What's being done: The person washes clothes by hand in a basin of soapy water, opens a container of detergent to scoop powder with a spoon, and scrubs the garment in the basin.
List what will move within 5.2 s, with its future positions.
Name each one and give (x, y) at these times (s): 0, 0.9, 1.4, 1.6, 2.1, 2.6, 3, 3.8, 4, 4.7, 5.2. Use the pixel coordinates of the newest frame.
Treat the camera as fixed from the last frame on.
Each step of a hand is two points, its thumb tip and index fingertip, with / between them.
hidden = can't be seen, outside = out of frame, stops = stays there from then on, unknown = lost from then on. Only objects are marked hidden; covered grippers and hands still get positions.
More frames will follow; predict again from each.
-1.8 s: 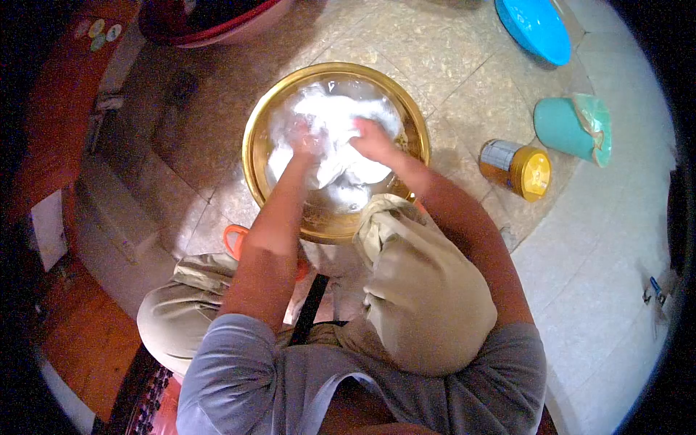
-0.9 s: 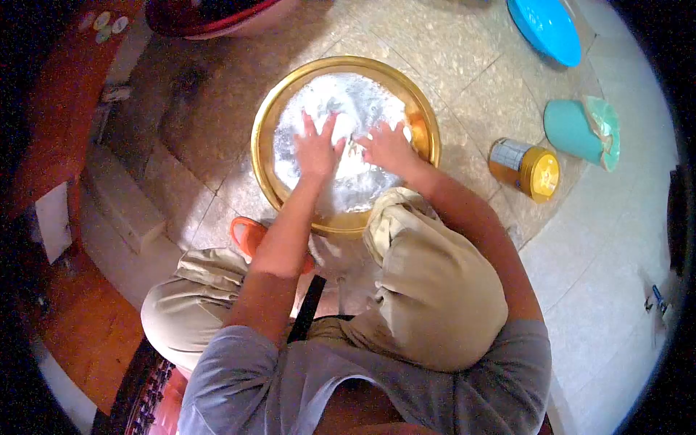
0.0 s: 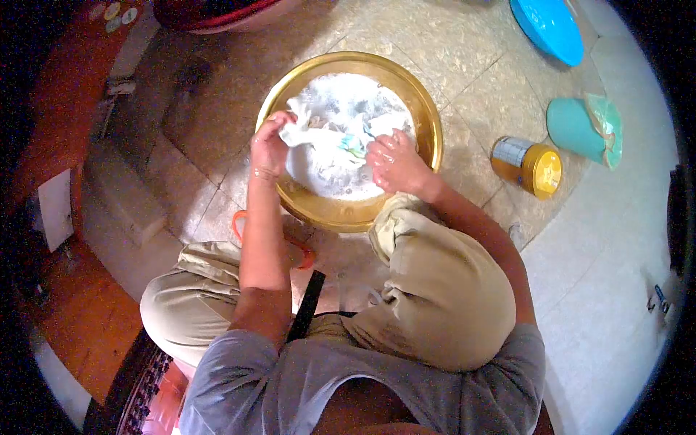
white garment with colorful print: (335, 141) (352, 147) (346, 131) (351, 142) (356, 155) (350, 145) (352, 141) (341, 148) stops
left hand: (285, 120)/(291, 119) (324, 150)/(331, 134) (322, 110)/(304, 87) (340, 120)/(329, 103) (330, 123)/(340, 120) (322, 123)/(318, 111) (300, 138)/(298, 124) (300, 164)/(300, 154) (380, 190)/(381, 179) (412, 248)/(402, 239) (383, 232)/(376, 221)
right hand: (375, 164)/(375, 155) (370, 128)/(364, 129) (361, 132)/(363, 104) (364, 136)/(366, 128) (345, 134)/(349, 123) (366, 123)/(361, 111) (375, 133)/(367, 118) (470, 203)/(463, 203) (474, 215)/(467, 214) (517, 261)/(508, 262) (606, 237)/(592, 249)

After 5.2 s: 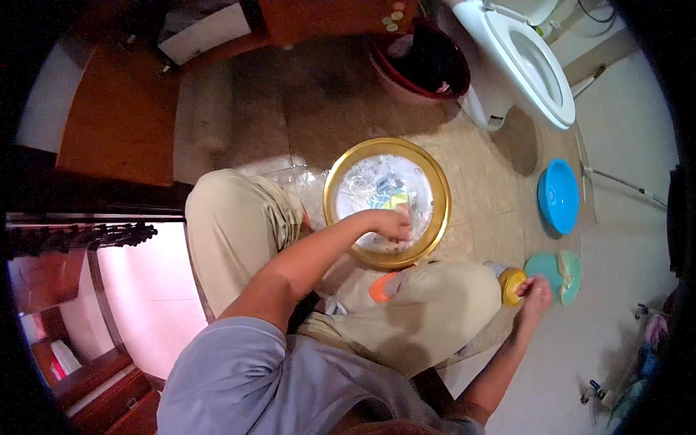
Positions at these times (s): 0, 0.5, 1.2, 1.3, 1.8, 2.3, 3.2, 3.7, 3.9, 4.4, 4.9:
white garment with colorful print: (388, 199) (388, 199) (370, 212) (373, 212) (374, 209) (373, 215) (374, 204) (366, 198) (377, 213) (371, 218) (381, 214)
left hand: (404, 247)/(400, 242) (348, 249)/(348, 246) (341, 228)/(337, 220) (339, 225)/(335, 218) (367, 194)/(367, 173) (366, 190)/(364, 191) (367, 195)/(367, 182) (373, 183)/(378, 185) (375, 189)/(377, 190) (366, 191)/(363, 189) (375, 177)/(381, 188)
right hand: (534, 273)/(525, 282) (488, 230)/(490, 236) (375, 206)/(378, 199) (383, 211)/(386, 203) (379, 220)/(390, 202) (390, 202)/(399, 193) (380, 212)/(388, 196) (356, 205)/(360, 193) (388, 194)/(393, 189) (383, 203)/(388, 192) (389, 199)/(393, 195)

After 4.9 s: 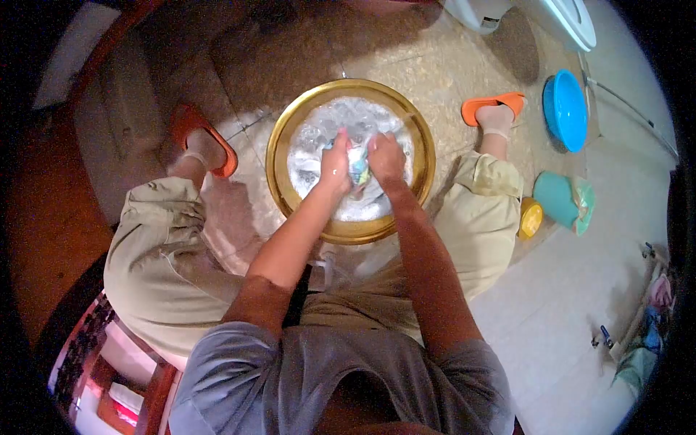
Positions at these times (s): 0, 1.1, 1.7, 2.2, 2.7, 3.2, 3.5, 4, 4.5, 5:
white garment with colorful print: (358, 169) (353, 163) (346, 160) (365, 178) (363, 174) (383, 181) (356, 167) (344, 158) (342, 167) (349, 166)
left hand: (338, 129)/(350, 139) (346, 140)/(345, 135) (341, 118)/(350, 121) (365, 159)/(371, 155) (319, 137)/(323, 127) (328, 145)/(334, 141) (329, 141)/(320, 115) (336, 149)/(326, 123) (331, 149)/(336, 140) (335, 151)/(324, 133)
right hand: (364, 149)/(368, 143) (366, 154)/(373, 146) (352, 160)/(352, 149) (377, 168)/(385, 144) (381, 220)/(382, 188) (427, 209)/(435, 187) (378, 207)/(385, 183) (354, 173)/(358, 151) (331, 179)/(338, 159) (358, 171)/(359, 152)

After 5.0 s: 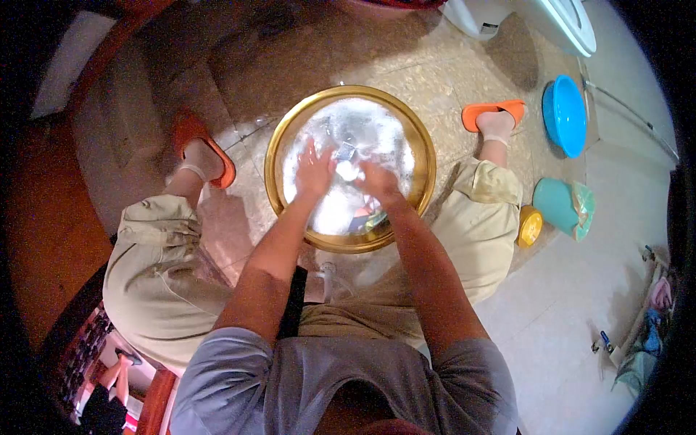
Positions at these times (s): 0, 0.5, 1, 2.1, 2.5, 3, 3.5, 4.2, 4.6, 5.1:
white garment with colorful print: (347, 177) (338, 184) (344, 178) (345, 176) (336, 177) (351, 172) (355, 182) (381, 164) (364, 166) (343, 180)
left hand: (333, 162)/(321, 143) (336, 155)/(346, 155) (332, 157)/(319, 140) (331, 154)/(323, 142) (329, 146)/(346, 144) (319, 149)/(327, 138) (277, 135)/(279, 113) (363, 207)/(387, 180) (329, 184)/(331, 152) (310, 181)/(309, 174)
right hand: (356, 183)/(357, 162) (332, 192)/(335, 175) (361, 178)/(363, 158) (360, 176)/(360, 156) (322, 210)/(319, 189) (382, 179)/(381, 166) (422, 195)/(424, 179) (358, 214)/(375, 175) (394, 202)/(391, 189) (366, 192)/(369, 181)

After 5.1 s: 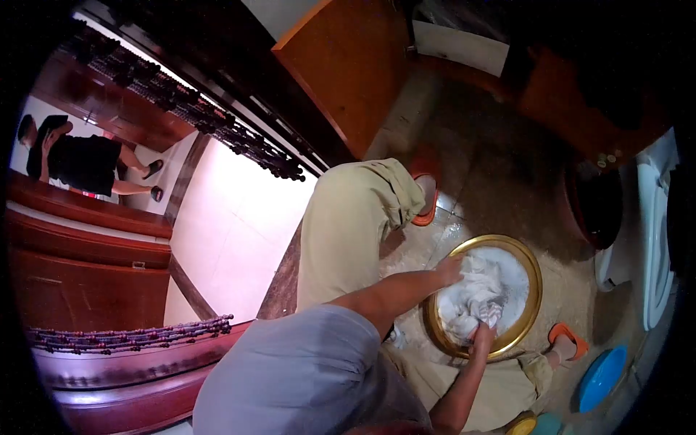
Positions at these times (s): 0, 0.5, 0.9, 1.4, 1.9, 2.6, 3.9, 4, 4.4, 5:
left hand: (455, 280)/(457, 275) (464, 251)/(480, 246) (449, 247)/(449, 235) (440, 254)/(454, 230) (439, 263)/(448, 242) (442, 263)/(443, 259) (443, 264)/(441, 254) (444, 260)/(438, 251) (445, 258)/(437, 249) (444, 259)/(445, 250)
right hand: (482, 316)/(485, 313) (499, 327)/(522, 329) (507, 326)/(513, 332) (508, 325)/(516, 331) (513, 322)/(521, 327) stops

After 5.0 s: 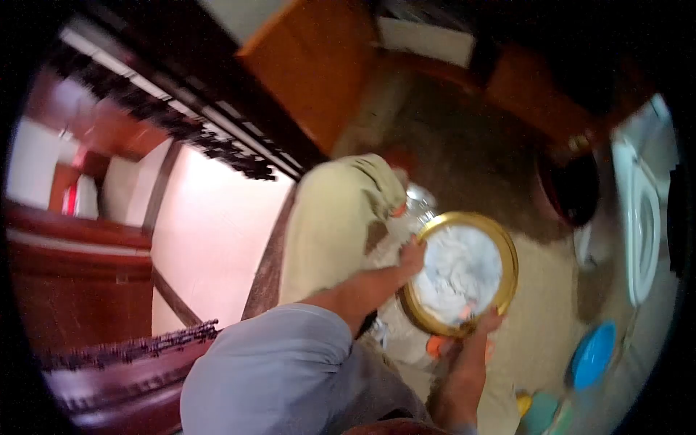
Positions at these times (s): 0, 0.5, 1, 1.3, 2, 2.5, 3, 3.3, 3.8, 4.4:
left hand: (422, 250)/(423, 241) (443, 252)/(460, 241) (469, 277)/(475, 269) (485, 266)/(495, 254) (456, 259)/(472, 245) (453, 256)/(460, 245) (462, 260)/(466, 252) (468, 252)/(469, 244) (469, 244)/(468, 247) (462, 256)/(470, 247)
right hand: (496, 304)/(503, 310) (493, 312)/(498, 318) (467, 289)/(491, 271) (474, 288)/(477, 279) (458, 278)/(476, 262) (459, 288)/(467, 281) (448, 263)/(456, 257) (476, 272)/(485, 268) (461, 273)/(463, 269) (472, 280)/(485, 266)

